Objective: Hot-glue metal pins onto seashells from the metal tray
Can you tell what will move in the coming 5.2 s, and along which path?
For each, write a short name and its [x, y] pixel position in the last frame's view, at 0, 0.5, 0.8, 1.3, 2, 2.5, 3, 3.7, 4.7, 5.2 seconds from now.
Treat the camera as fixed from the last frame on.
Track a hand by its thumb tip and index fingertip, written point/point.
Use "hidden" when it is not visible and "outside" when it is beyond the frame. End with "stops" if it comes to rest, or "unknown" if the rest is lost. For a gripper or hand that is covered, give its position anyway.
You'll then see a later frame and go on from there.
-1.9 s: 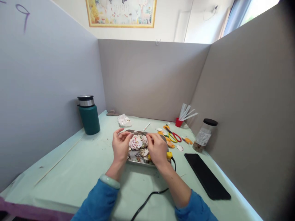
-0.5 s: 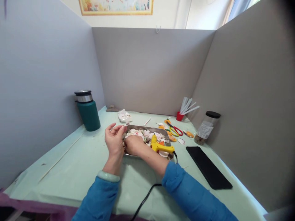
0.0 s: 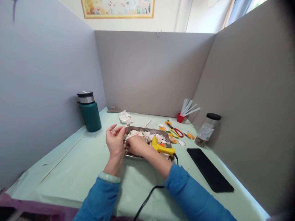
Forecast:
thin pin with small seashell: [127, 126] [136, 129] [140, 132] [141, 133] [142, 133] [142, 133] [141, 132] [142, 132] [130, 127] [129, 126]
left hand: [125, 127]/[116, 126] [134, 130]/[126, 127] [139, 132]/[132, 128] [142, 134]/[135, 129] [142, 135]/[136, 130] [142, 134]/[134, 129] [140, 133]/[134, 128] [142, 134]/[136, 127] [129, 128]/[122, 125] [128, 128]/[121, 125]
right hand: [126, 147]/[126, 143] [145, 134]/[144, 134] [147, 133]/[146, 133] [149, 135]/[146, 134] [146, 135]/[143, 136] [147, 135]/[144, 130] [144, 133]/[144, 135] [145, 133]/[144, 133] [129, 145]/[130, 141] [126, 147]/[127, 143]

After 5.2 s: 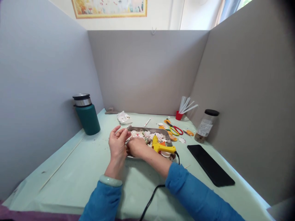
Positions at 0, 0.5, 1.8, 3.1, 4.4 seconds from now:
yellow hot glue gun: [160, 147] [160, 147] [160, 147] [160, 147] [162, 133]
thin pin with small seashell: [129, 127] [136, 130] [140, 132] stops
left hand: [128, 129]/[120, 127] [134, 131]/[126, 128] [140, 134]/[133, 129] [137, 133]/[131, 130] [137, 133]/[131, 129]
right hand: [127, 149]/[127, 145] [143, 135]/[142, 136] [144, 134]/[142, 134] [146, 133]/[143, 130] [159, 140]/[158, 141]

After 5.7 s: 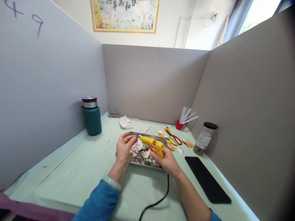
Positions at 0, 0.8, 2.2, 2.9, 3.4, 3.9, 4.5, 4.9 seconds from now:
yellow hot glue gun: [154, 145] [154, 145] [154, 145] [156, 150] [168, 161] stops
left hand: [136, 137]/[129, 133] [136, 137]/[129, 134] [136, 137]/[129, 134] [133, 136]/[126, 133] [131, 135]/[125, 133] [130, 135]/[123, 133] [137, 138]/[129, 133] [141, 140]/[134, 134]
right hand: [150, 152]/[153, 153] [150, 153]/[152, 153] [150, 152]/[152, 153] [157, 155]/[157, 149] [139, 150]/[140, 146] unknown

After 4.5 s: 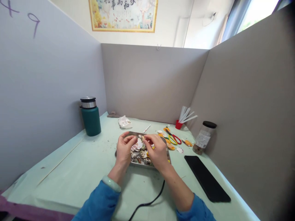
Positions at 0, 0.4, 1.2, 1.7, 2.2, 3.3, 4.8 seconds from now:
thin pin with small seashell: [139, 137] [141, 138] [140, 138] [141, 138] [141, 138] [144, 139] [142, 139]
left hand: [136, 137]/[128, 133] [140, 139]/[133, 134] [139, 139]/[133, 134] [138, 139]/[135, 135] [140, 141]/[137, 134] [142, 141]/[136, 131] [139, 139]/[135, 134]

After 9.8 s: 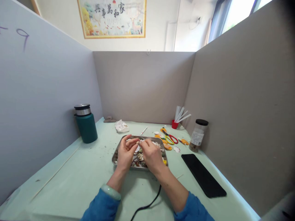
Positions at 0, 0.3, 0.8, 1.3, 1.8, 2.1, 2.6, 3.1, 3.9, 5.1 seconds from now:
yellow hot glue gun: [165, 162] [165, 162] [165, 162] [152, 155] [151, 151] stops
left hand: [138, 144]/[131, 136] [138, 144]/[131, 136] [138, 143]/[130, 137] [138, 142]/[131, 136] [139, 143]/[133, 136] [138, 145]/[134, 138] [144, 148]/[146, 139] [148, 147]/[150, 138] [143, 145]/[148, 136] [130, 138]/[134, 135]
right hand: [141, 146]/[142, 147] [141, 146]/[142, 147] [140, 146]/[141, 146] [153, 160]/[157, 156] [154, 155]/[155, 150] [151, 157]/[154, 151] [184, 156]/[186, 155] [198, 166]/[202, 161] [153, 155]/[156, 151] [153, 148]/[156, 146]

